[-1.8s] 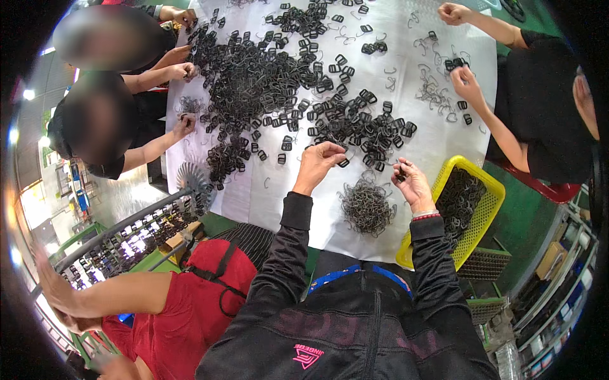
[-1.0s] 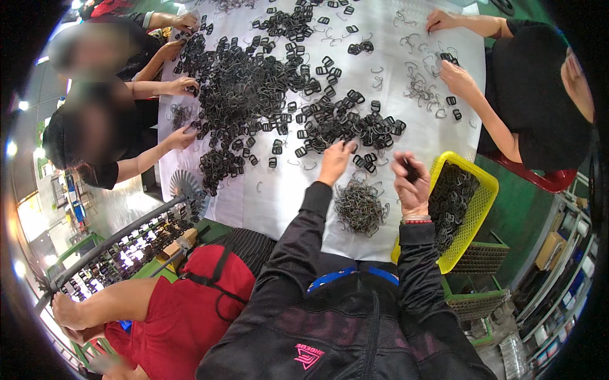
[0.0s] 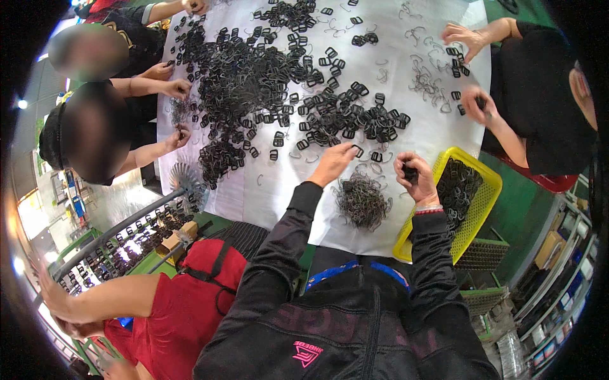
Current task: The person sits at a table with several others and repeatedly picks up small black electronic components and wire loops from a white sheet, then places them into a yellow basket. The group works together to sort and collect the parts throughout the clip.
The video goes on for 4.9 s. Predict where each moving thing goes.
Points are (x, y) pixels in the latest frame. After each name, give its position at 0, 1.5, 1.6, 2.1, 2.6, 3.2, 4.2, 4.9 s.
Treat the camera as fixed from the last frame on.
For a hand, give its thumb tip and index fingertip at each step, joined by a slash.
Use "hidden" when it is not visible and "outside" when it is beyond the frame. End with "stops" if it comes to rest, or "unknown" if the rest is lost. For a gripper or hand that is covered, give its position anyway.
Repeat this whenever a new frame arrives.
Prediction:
pile of black buckles: (351, 119) (351, 119) (351, 119) (351, 119) (339, 116) (333, 120) stops
handful of black buckles: (409, 172) (410, 248) (423, 258) hidden hidden hidden hidden hidden
left hand: (354, 153)/(351, 156) (418, 251)/(416, 245) (432, 267)/(433, 261) (380, 209)/(376, 189) (375, 137)/(386, 116) (351, 136)/(345, 123) (309, 149)/(315, 152) (313, 154)/(311, 163)
right hand: (407, 158)/(399, 156) (402, 236)/(395, 223) (418, 244)/(417, 233) (443, 212)/(457, 192) (390, 146)/(393, 114) (382, 132)/(382, 123) (384, 132)/(379, 133) (365, 161)/(370, 148)

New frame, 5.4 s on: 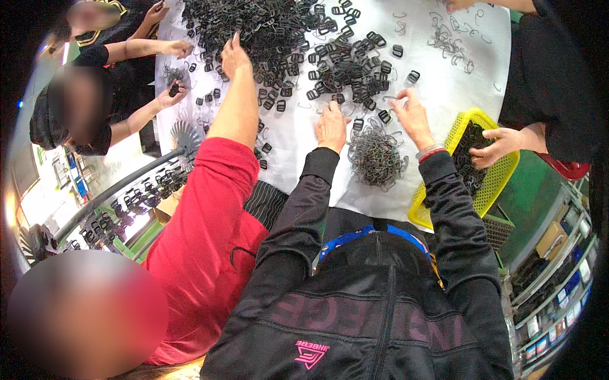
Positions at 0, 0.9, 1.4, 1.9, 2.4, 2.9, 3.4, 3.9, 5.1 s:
handful of black buckles: hidden (418, 122) (445, 139) (428, 124) (414, 112) (410, 133) hidden hidden (396, 101)
handful of black buckles: hidden (328, 127) hidden hidden hidden (342, 127) (325, 118) (306, 108) hidden
left hand: (349, 120)/(337, 111) (332, 110)/(331, 121) (335, 98)/(332, 103) (329, 91)/(328, 100) (362, 127)/(357, 115) (350, 111)/(352, 117) (365, 109)/(357, 105) (310, 84)/(313, 97) (325, 88)/(320, 96)
right hand: (390, 103)/(397, 98) (411, 105)/(407, 108) (446, 115)/(443, 129) (390, 93)/(394, 84) (411, 89)/(412, 107) (400, 114)/(394, 115) (387, 91)/(391, 77) (373, 91)/(378, 95) (390, 83)/(392, 95)

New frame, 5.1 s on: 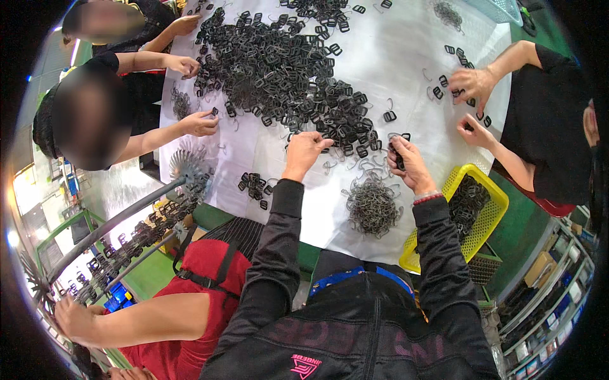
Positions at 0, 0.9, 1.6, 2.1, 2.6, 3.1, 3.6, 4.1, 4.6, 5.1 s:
handful of black buckles: (398, 158) hidden (409, 181) (411, 207) (412, 233) (412, 260) (443, 256) hidden hidden hidden
handful of black buckles: hidden (327, 154) (342, 190) (353, 216) (384, 240) (412, 260) (443, 256) hidden hidden hidden
left hand: (332, 139)/(326, 146) (330, 138)/(329, 145) (356, 154)/(351, 150) (359, 196)/(368, 195) (387, 214)/(383, 208) (431, 257)/(427, 253) (389, 161)/(391, 152) (370, 143)/(365, 139) (318, 144)/(309, 145) (324, 138)/(326, 146)
right hand: (394, 140)/(395, 151) (362, 159)/(374, 149) (398, 162)/(403, 167) (396, 182)/(393, 183) (402, 227)/(397, 211) (420, 233)/(408, 226) (454, 244)/(447, 241) (416, 157)/(420, 142) (385, 144)/(387, 135) (377, 147)/(382, 142)

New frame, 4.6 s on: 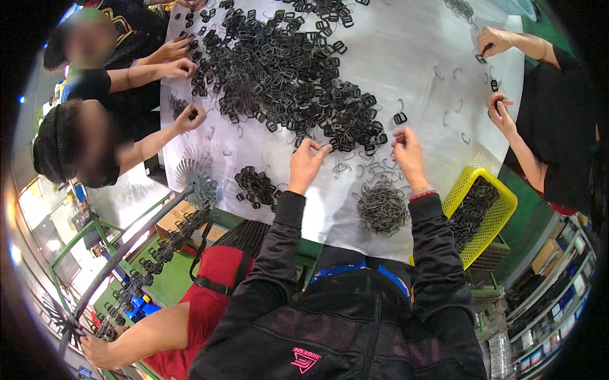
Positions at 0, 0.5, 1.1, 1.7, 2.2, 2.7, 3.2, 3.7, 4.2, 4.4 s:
handful of black buckles: hidden (388, 149) (380, 152) (412, 160) (395, 140) (421, 170) (397, 138) (411, 157) (435, 217) (402, 245)
left hand: (326, 148)/(317, 149) (333, 145)/(335, 153) (372, 147)/(364, 145) (359, 160)/(357, 165) (364, 169)/(358, 170) (368, 149)/(364, 137) (359, 136)/(360, 137) (374, 123)/(367, 122) (362, 142)/(357, 134) (359, 144)/(354, 132)
right hand: (395, 144)/(397, 135) (386, 147)/(392, 142) (383, 151)/(380, 145) (404, 159)/(404, 142) (391, 146)/(395, 141) (428, 160)/(419, 163) (395, 144)/(401, 132) (414, 158)/(416, 163) (448, 197)/(436, 209) (409, 227)/(402, 238)

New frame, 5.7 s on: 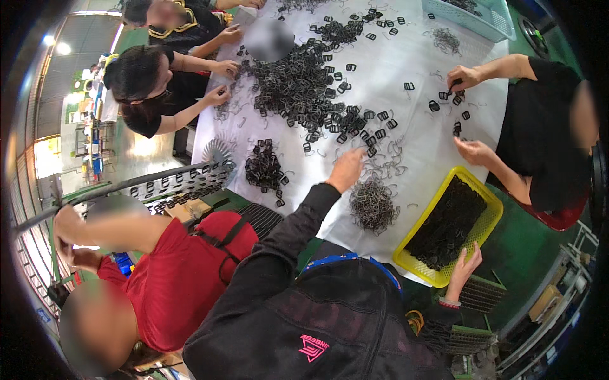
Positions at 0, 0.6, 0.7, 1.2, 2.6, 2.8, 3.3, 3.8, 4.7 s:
handful of black buckles: hidden hidden (390, 147) (408, 193) (390, 200) (386, 225) (417, 240) hidden hidden
left hand: (363, 163)/(365, 155) (364, 144)/(361, 142) (370, 144)/(366, 142) (366, 134)/(364, 141) (349, 144)/(341, 139) (352, 149)/(343, 148) (413, 253)/(425, 245) (349, 190)/(349, 175) (366, 167)/(382, 153)
right hand: (466, 247)/(471, 240) (386, 141)/(383, 134) (390, 150)/(390, 143) (418, 177)/(412, 183) (392, 182)/(385, 198) (399, 204)/(376, 210) (415, 225)/(405, 221) (455, 243)/(459, 240) (388, 218)/(382, 196)

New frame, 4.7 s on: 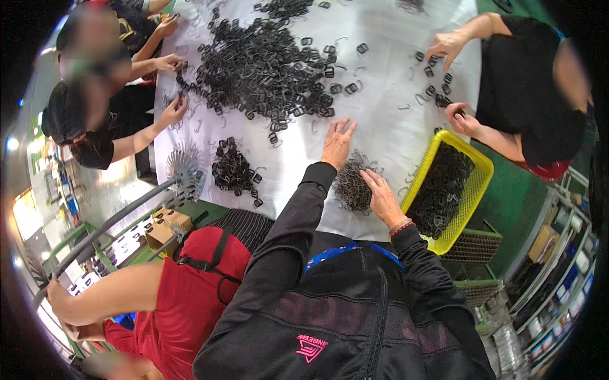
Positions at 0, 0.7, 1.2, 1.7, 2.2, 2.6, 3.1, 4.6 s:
pile of wire hooks: (355, 184) (354, 171) (363, 182) (357, 182) stops
handful of black buckles: hidden hidden hidden hidden hidden (366, 100) (402, 101) (388, 112)
left hand: (342, 143)/(356, 125) (392, 190)/(407, 177) (352, 162)/(359, 151) (321, 156)/(301, 137) (313, 104)/(297, 83) (361, 108)/(359, 89) (384, 95)/(385, 81) (343, 109)/(344, 108)
right hand: (376, 193)/(365, 171) (408, 243)/(407, 232) (409, 236)/(406, 229) (381, 214)/(392, 182) (356, 116)/(359, 77) (363, 112)/(366, 92) (404, 104)/(402, 88) (381, 125)/(393, 102)

